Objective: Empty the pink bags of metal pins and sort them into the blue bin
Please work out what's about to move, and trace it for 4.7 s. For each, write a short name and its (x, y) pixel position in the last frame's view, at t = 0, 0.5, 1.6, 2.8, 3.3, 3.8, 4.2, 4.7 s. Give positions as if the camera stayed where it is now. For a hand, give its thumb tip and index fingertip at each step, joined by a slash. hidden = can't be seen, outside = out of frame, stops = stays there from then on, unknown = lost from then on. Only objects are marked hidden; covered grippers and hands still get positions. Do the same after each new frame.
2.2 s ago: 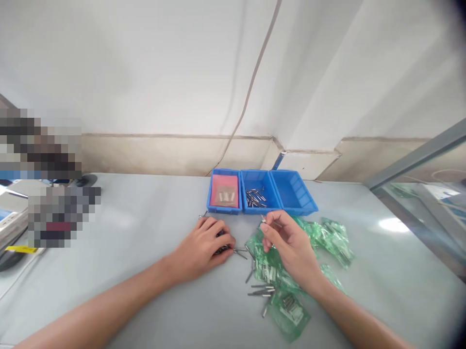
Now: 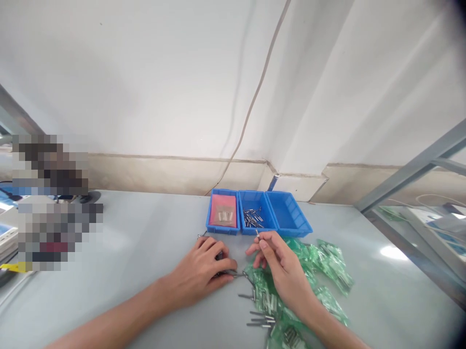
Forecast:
metal pin: (258, 235) (252, 239) (255, 246) hidden hidden hidden hidden hidden
metal pin: hidden hidden (239, 273) (239, 273) (236, 271) (239, 269) (247, 250) (247, 247)
left hand: (231, 274)/(234, 271) (232, 275)/(234, 271) (228, 269)/(228, 270) (228, 268)/(227, 269) (227, 266)/(226, 267) (226, 266)/(227, 267) (226, 265)/(227, 266) (227, 269)/(225, 270)
right hand: (261, 238)/(255, 243) (258, 244)/(252, 246) (256, 247)/(260, 254) (256, 242)/(253, 235) (245, 269)/(245, 278) (249, 264)/(244, 268) (254, 252)/(247, 257) (255, 252)/(250, 255)

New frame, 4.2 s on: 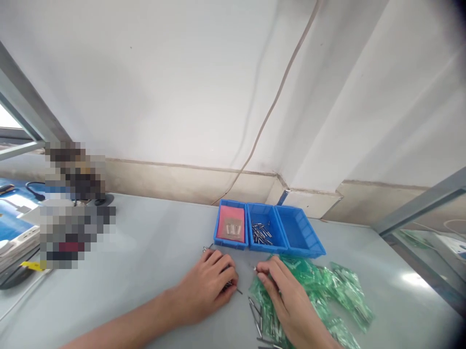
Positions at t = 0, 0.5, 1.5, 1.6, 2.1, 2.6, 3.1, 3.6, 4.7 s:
metal pin: (256, 269) (256, 266) (264, 264) (266, 260) (273, 253) (268, 259) hidden hidden hidden
pile of metal pins: (224, 281) (221, 280) (221, 280) (221, 280) (221, 280) (221, 280) (224, 282) (222, 280) (225, 291)
small bunch of loose metal pins: (263, 337) (263, 337) (263, 337) (263, 337) (263, 337) (263, 337) (263, 337) (263, 337) (261, 326)
left hand: (233, 283)/(234, 284) (233, 287)/(232, 288) (234, 286)/(232, 289) (234, 285)/(232, 289) (234, 287)/(232, 289) (234, 288)/(232, 288) (235, 289)/(235, 285) (231, 284)/(230, 284) (241, 320)/(240, 279)
right hand: (263, 272)/(255, 276) (264, 272)/(258, 274) (269, 268)/(262, 268) (272, 265)/(263, 265) (276, 260)/(267, 260) (271, 260)/(275, 269) (281, 251)/(272, 247) (249, 293)/(248, 294) outside/(256, 304)

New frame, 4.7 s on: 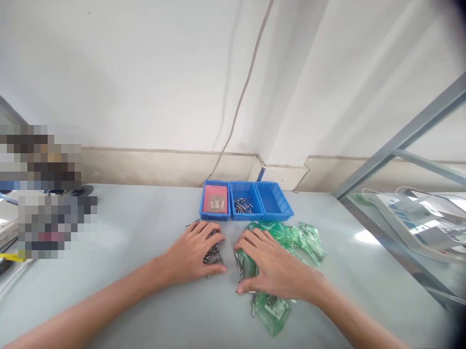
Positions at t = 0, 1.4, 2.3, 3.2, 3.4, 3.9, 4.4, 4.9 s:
metal pin: hidden hidden hidden (236, 228) (237, 224) (240, 218) (250, 210) (246, 218)
pile of metal pins: (211, 252) (209, 253) (218, 248) stops
small bunch of loose metal pins: (242, 273) (233, 264) (225, 246) hidden hidden hidden hidden hidden
green plastic bag of pins: (273, 309) (253, 295) (245, 282) stops
left hand: (226, 271)/(224, 242) (220, 300)/(221, 240) (224, 261)/(227, 239) (226, 260)/(232, 239) (228, 270)/(238, 245) (225, 263)/(233, 247) (227, 274)/(232, 244) (223, 263)/(230, 242)
right hand: (236, 291)/(237, 257) (234, 277)/(243, 261) (233, 245)/(236, 250) (241, 228)/(244, 234) (241, 226)/(247, 235) (243, 219)/(246, 222) (249, 212)/(246, 217) (244, 218)/(247, 223)

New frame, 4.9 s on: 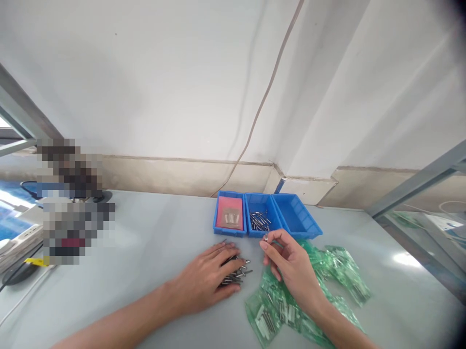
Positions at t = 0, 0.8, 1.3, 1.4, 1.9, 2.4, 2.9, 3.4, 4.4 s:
metal pin: hidden hidden hidden hidden hidden (245, 263) (245, 260) (258, 240) (265, 242)
left hand: (238, 288)/(246, 264) (238, 286)/(245, 264) (238, 285)/(245, 265) (238, 285)/(246, 266) (237, 282)/(244, 264) (237, 281)/(239, 257) (236, 277)/(238, 262) (235, 278)/(238, 263) (233, 274)/(239, 267)
right hand: (263, 239)/(265, 244) (261, 245)/(261, 248) (265, 243)/(262, 246) (263, 245)/(263, 248) (266, 238)/(266, 249) (250, 266)/(250, 260) (256, 259)/(255, 268) (267, 250)/(254, 242) (267, 244)/(259, 242)

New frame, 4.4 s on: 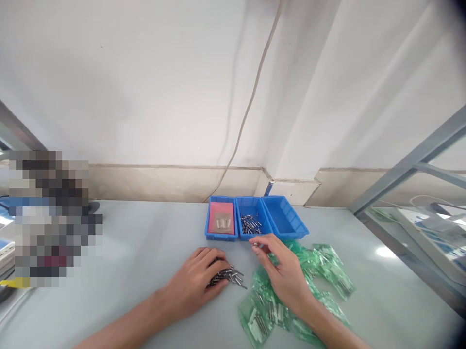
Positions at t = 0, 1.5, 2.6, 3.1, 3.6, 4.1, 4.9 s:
metal pin: (255, 244) (253, 245) (251, 255) (253, 253) stops
pile of metal pins: (224, 275) (221, 274) (219, 270) (218, 266) stops
left hand: (225, 279)/(231, 271) (227, 288)/(229, 255) (221, 298)/(226, 253) (216, 270)/(220, 258) (217, 271)/(223, 260) (219, 269)/(220, 261) (219, 268)/(219, 260)
right hand: (257, 246)/(249, 245) (256, 247)/(249, 246) (254, 249)/(252, 255) stops

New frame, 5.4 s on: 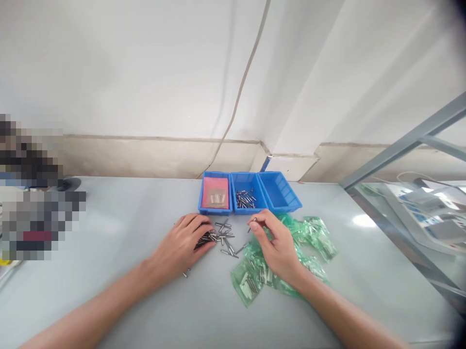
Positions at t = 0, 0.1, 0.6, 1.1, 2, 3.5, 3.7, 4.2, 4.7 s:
metal pin: (250, 226) (250, 226) (250, 226) (245, 227) (249, 217) (245, 216) (246, 216) (244, 216) hidden
right hand: (253, 222)/(250, 229) (254, 222)/(251, 229) (253, 223)/(250, 229) (248, 222)/(245, 229) (250, 219)/(249, 225) (250, 220)/(248, 224) (251, 219)/(247, 223) (249, 220)/(245, 223) (240, 228)/(234, 232)

